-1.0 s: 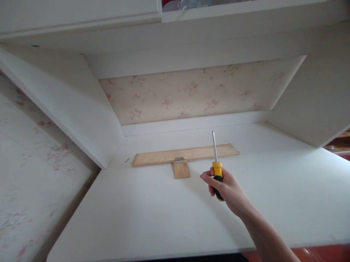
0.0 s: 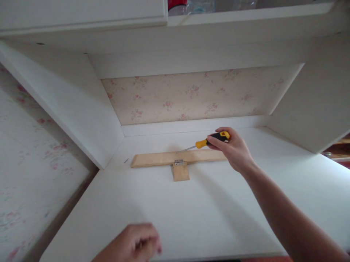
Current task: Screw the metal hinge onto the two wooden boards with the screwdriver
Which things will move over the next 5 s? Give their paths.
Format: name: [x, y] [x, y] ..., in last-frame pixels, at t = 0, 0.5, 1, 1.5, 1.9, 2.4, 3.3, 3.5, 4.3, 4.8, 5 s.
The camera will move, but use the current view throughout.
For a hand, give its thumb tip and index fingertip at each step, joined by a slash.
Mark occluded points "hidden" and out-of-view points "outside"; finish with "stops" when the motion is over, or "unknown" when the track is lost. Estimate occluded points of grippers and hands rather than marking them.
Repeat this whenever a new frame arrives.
yellow and black screwdriver: [202, 143] [191, 140] [191, 143] [190, 143] [183, 143] stops
left hand: [160, 239]/[161, 250] [178, 164]/[177, 170] [177, 164]/[177, 169] [177, 164]/[177, 169] stops
right hand: [210, 137]/[215, 132] [193, 128]/[199, 121] [192, 132]/[197, 123] [192, 132]/[198, 123] [181, 133]/[182, 124] [177, 131]/[184, 128] [178, 133]/[181, 131] [175, 136]/[181, 133] [179, 138]/[182, 133] [175, 132]/[184, 128] [178, 137]/[179, 131]

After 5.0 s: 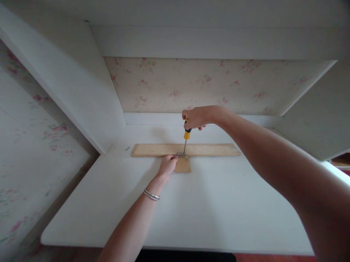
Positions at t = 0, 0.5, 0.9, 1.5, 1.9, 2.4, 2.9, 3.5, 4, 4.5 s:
right hand: [185, 130]/[186, 123] [184, 127]/[189, 122] [181, 124]/[191, 121] [185, 129]/[186, 123] [185, 129]/[187, 124] [181, 123]/[192, 125] [186, 125]/[188, 123] [180, 125]/[191, 124] [182, 121]/[192, 121] [184, 127]/[186, 123]

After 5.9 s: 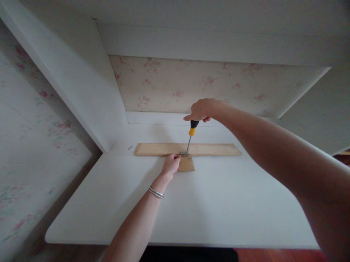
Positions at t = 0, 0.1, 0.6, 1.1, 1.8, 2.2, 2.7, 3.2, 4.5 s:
right hand: [186, 122]/[197, 121] [189, 122]/[197, 121] [190, 125]/[191, 123] [189, 127]/[189, 122] [191, 126]/[191, 122] [190, 126]/[189, 121] [185, 122]/[194, 121] [186, 123]/[194, 122] [189, 126]/[188, 123]

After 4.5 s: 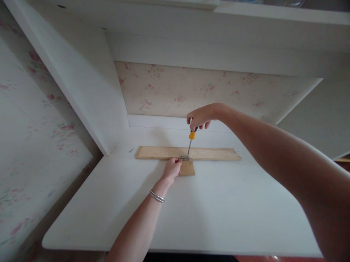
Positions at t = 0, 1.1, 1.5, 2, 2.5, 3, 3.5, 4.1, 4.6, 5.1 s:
yellow and black screwdriver: [192, 135] [193, 134] [193, 135] [194, 134] [204, 134] [231, 163] [233, 177] [229, 180] stops
left hand: [183, 161]/[182, 165] [182, 162]/[182, 166] [182, 162]/[182, 166] [183, 161]/[182, 166] [181, 161]/[181, 166] [189, 154]/[191, 157] [192, 153]/[189, 157] [192, 150]/[186, 152] [190, 154]/[189, 157] [192, 148]/[188, 150]
right hand: [192, 131]/[190, 128] [191, 129]/[190, 127] [189, 129]/[191, 127] [197, 130]/[191, 126] [210, 128]/[208, 126] [247, 164]/[245, 163] [250, 183]/[248, 182] [245, 185]/[243, 185] stops

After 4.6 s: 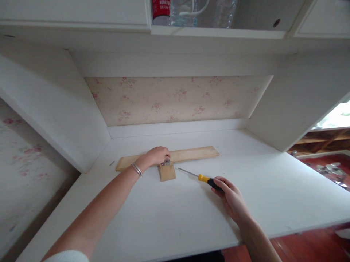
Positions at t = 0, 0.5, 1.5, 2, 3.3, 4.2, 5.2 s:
yellow and black screwdriver: [203, 178] [202, 179] [202, 178] [204, 174] [176, 150] [166, 148] [166, 148]
small metal screw: [167, 158] [168, 155] [112, 160] [111, 163] [106, 164] stops
left hand: [168, 158]/[169, 161] [169, 152]/[167, 154] [111, 160]/[110, 161] [109, 161]/[110, 164] [163, 165]/[163, 170] [162, 166]/[162, 170] unknown
right hand: [216, 179]/[215, 180] [215, 180]/[214, 180] [215, 179]/[214, 179] [217, 176]/[217, 175] [179, 138]/[182, 139] [160, 140]/[166, 134] [160, 140]/[168, 135]

